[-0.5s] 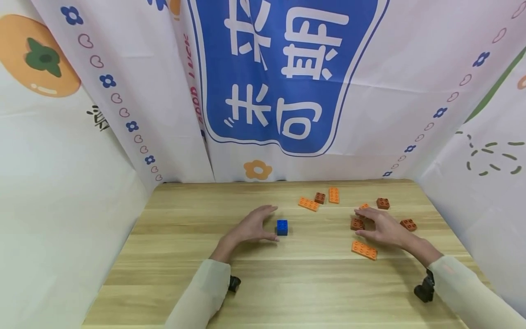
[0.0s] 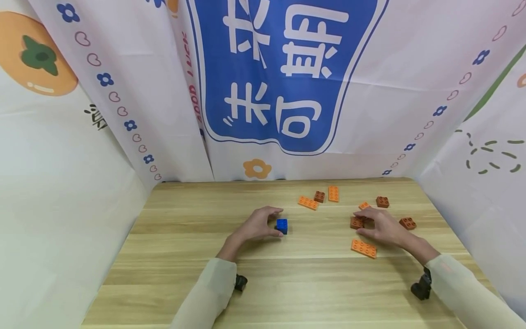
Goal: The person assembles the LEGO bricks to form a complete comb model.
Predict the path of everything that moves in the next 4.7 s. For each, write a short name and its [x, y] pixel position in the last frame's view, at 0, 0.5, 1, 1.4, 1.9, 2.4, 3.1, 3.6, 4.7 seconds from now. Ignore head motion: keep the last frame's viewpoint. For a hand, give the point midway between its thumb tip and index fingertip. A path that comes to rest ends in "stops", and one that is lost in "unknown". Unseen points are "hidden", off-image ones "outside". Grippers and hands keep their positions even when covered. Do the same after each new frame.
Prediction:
brown 2x2 LEGO brick: [357, 222] [356, 222] [352, 221] [346, 219] [333, 218] [317, 216] [298, 215] [288, 216] [283, 221]
right hand: [348, 223] [348, 223] [344, 220] [337, 220] [325, 218] [311, 217] [290, 214] [281, 218] [276, 221]

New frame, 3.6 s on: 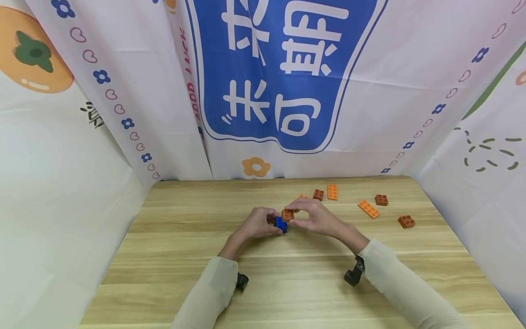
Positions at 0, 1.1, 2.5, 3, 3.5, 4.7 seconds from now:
right hand: [280, 216] [275, 220] [274, 219] [274, 219] [279, 212] [297, 202]

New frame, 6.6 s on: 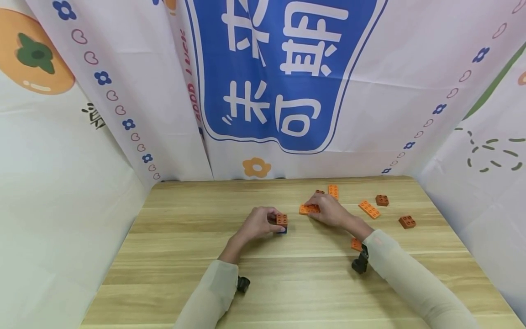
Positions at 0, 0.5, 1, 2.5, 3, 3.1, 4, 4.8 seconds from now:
orange 2x4 LEGO plate: [310, 209] [309, 209] [307, 209] [290, 217] stops
right hand: [299, 210] [297, 210] [295, 210] [280, 218] [278, 220] stops

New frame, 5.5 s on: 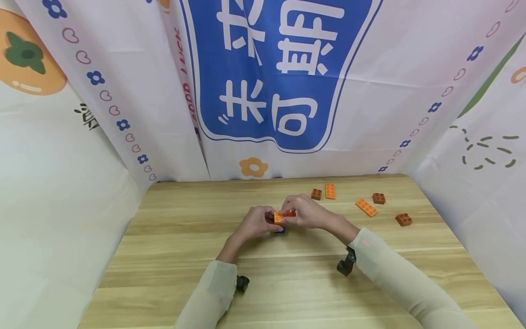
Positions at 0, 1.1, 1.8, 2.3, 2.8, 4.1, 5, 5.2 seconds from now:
brown 2x2 LEGO brick: [316, 194] [316, 194] [316, 194] [316, 194] [316, 194] [311, 195] [298, 200] [294, 202]
right hand: [272, 219] [292, 205] [307, 196] [309, 194] [308, 194] [303, 195] [290, 202] [286, 204]

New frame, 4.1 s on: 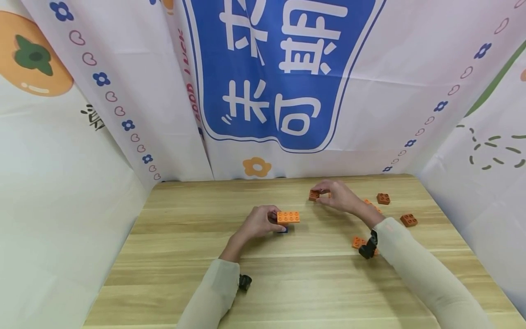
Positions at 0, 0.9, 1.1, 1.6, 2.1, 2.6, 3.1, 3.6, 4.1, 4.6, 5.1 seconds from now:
brown 2x2 LEGO brick: [314, 195] [300, 200] [297, 202] [289, 209] [285, 212] stops
right hand: [306, 195] [293, 202] [289, 204] [281, 211] [278, 214] [276, 216] [274, 214] [274, 214] [274, 214] stops

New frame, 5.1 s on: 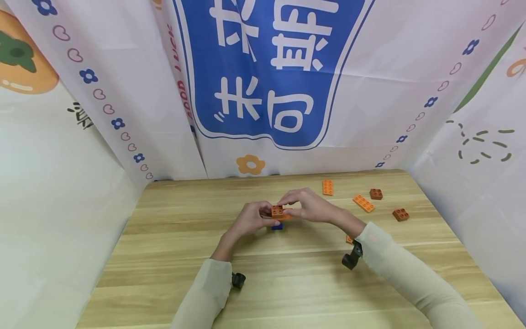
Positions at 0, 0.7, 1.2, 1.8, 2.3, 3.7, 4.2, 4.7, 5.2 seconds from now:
orange 2x4 LEGO plate: [349, 239] [349, 239] [349, 239] [349, 239] [357, 239] [357, 239] [353, 232] [343, 222] [331, 216]
right hand: [272, 210] [294, 208] [312, 214] [330, 227] [341, 237] [346, 239] [342, 230] [333, 222] [322, 217]

